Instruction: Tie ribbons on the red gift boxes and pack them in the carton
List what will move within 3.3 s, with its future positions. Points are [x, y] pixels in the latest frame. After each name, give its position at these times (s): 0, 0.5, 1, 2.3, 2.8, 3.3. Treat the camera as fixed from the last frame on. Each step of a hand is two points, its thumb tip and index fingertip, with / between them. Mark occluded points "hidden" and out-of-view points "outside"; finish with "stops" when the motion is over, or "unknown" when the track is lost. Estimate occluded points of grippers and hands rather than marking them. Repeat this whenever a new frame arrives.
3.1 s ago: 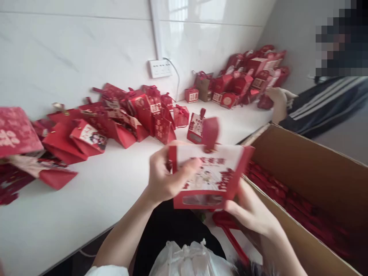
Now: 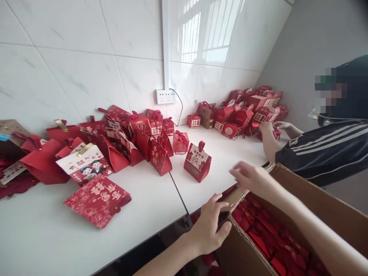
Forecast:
red gift box with window: [197, 163] [157, 202] [128, 221] [153, 228] [229, 208] outside
left hand: [229, 225]/[228, 206] [134, 185]/[140, 172] outside/[95, 192] [125, 251]/[125, 184] [190, 203]/[196, 192] [259, 267]/[265, 253]
right hand: [223, 169]/[225, 169] [169, 170]/[178, 174] [146, 189]/[145, 197] unknown

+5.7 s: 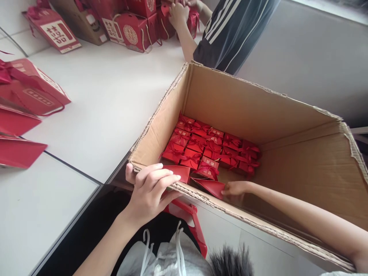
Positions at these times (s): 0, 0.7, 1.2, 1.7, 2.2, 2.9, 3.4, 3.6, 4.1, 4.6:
left hand: [178, 186]/[177, 178] outside outside unknown
right hand: [219, 192]/[227, 194] [64, 199]/[85, 194] outside unknown

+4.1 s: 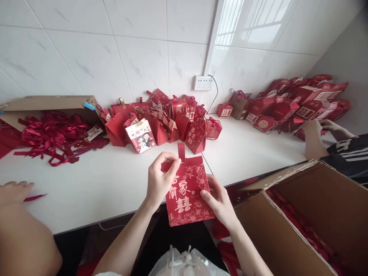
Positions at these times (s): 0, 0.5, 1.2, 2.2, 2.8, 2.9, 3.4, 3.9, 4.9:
red floral gift box with gold characters: [187, 190] [221, 167] [258, 183] outside outside outside outside outside outside
left hand: [179, 160]/[178, 160] [214, 183]/[208, 164] [232, 174]/[230, 170] outside outside outside outside outside outside
right hand: [200, 190]/[197, 178] [232, 169]/[217, 169] [269, 187]/[246, 180] outside outside outside outside outside outside

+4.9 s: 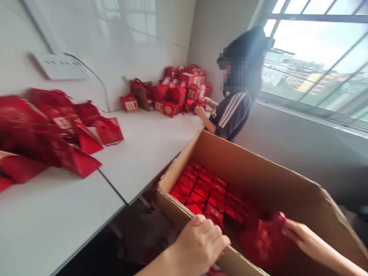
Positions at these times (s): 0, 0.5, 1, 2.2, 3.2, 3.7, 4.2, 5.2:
left hand: [225, 244]/[224, 241] [138, 220]/[146, 204] unknown

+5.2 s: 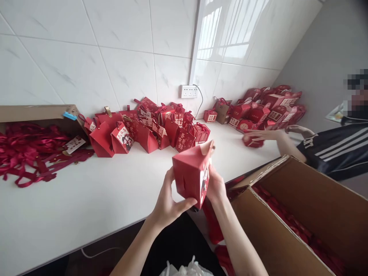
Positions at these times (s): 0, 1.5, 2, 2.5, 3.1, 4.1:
red floral gift box with gold characters: [185, 139] [185, 139] [185, 139] [163, 176] [156, 187] [156, 188]
left hand: [196, 198]/[179, 165] [259, 217]/[272, 201] [236, 205]/[254, 205] [152, 169]/[147, 159] [150, 176]/[153, 171] [149, 173]/[149, 174]

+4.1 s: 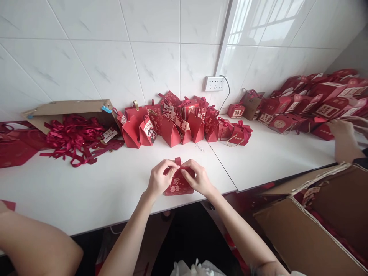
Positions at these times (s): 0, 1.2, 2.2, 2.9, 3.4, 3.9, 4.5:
red floral gift box with gold characters: [179, 181] [179, 182] [180, 182] [194, 167] [189, 182] [193, 166] [207, 183]
left hand: [176, 166]/[176, 167] [176, 169]/[181, 160] [177, 168]/[181, 158] [185, 190]/[174, 164] [175, 171]/[171, 156] unknown
right hand: [183, 170]/[180, 170] [184, 169]/[182, 171] [184, 169]/[182, 172] [214, 157]/[210, 155] [201, 168]/[194, 170] [220, 164]/[209, 168] [240, 160]/[236, 154]

